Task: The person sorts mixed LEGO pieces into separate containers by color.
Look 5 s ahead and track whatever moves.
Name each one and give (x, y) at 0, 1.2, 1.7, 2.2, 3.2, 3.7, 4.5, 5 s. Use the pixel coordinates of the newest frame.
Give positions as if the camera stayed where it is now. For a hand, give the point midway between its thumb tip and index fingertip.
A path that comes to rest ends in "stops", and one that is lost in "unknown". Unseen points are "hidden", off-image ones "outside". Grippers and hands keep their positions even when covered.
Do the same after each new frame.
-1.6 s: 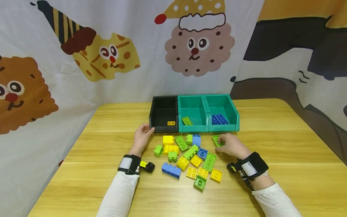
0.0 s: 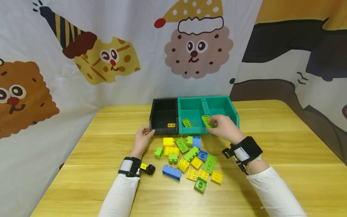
green rectangular LEGO plate: (208, 121) (193, 120) (192, 122) stops
right hand: (210, 128) (196, 125) (195, 126) (192, 122) (211, 140) (212, 148) (210, 161) (210, 161)

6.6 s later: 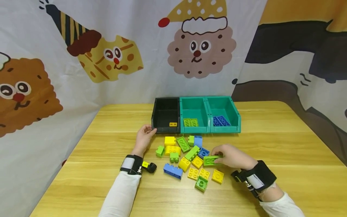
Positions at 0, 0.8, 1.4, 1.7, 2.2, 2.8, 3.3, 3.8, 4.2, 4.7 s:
long green LEGO plate: (212, 160) (201, 119) (189, 121) (189, 119) (190, 116) stops
right hand: (214, 162) (206, 119) (195, 120) (193, 127) (190, 127) (190, 123) (204, 139) (213, 164) (213, 181) (217, 180)

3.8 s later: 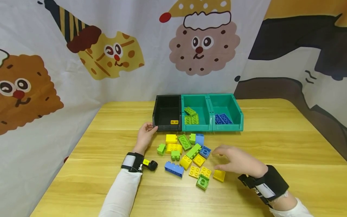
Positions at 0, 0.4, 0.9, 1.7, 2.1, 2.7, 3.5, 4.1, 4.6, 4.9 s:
yellow square LEGO plate: (219, 175) (219, 174) (220, 172) (220, 170) (220, 170) (222, 163) (168, 122) (167, 122) hidden hidden
right hand: (215, 163) (215, 180) (219, 179) (219, 176) (219, 176) (220, 169) (168, 123) (167, 123) (166, 121) (166, 125)

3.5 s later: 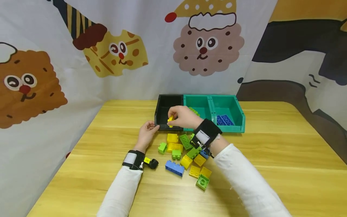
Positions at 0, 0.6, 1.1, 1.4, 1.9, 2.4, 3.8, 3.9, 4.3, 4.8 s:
right hand: (170, 122) (169, 122) (169, 121) (168, 124) (166, 128) (170, 142) (198, 154) stops

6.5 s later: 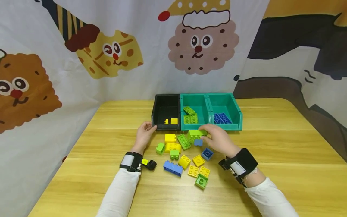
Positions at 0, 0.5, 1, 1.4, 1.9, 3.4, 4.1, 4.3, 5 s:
long green LEGO brick: (198, 133) (197, 115) (195, 115) (193, 116) (192, 115) (194, 119) stops
right hand: (201, 134) (200, 117) (198, 116) (197, 118) (198, 119) (200, 134) (205, 144) (207, 145) (201, 179)

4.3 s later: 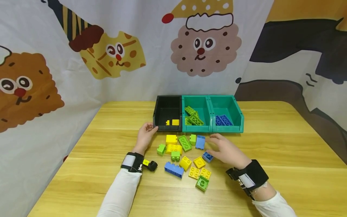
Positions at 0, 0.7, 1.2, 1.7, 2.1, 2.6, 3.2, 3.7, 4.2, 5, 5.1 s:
green square LEGO brick: (202, 184) (202, 184) (202, 182) (200, 181) (200, 176) (206, 158) (206, 117) (193, 115) (192, 119) stops
right hand: (208, 147) (202, 181) (201, 186) (199, 185) (200, 179) (207, 160) (205, 117) (195, 114) (193, 121) stops

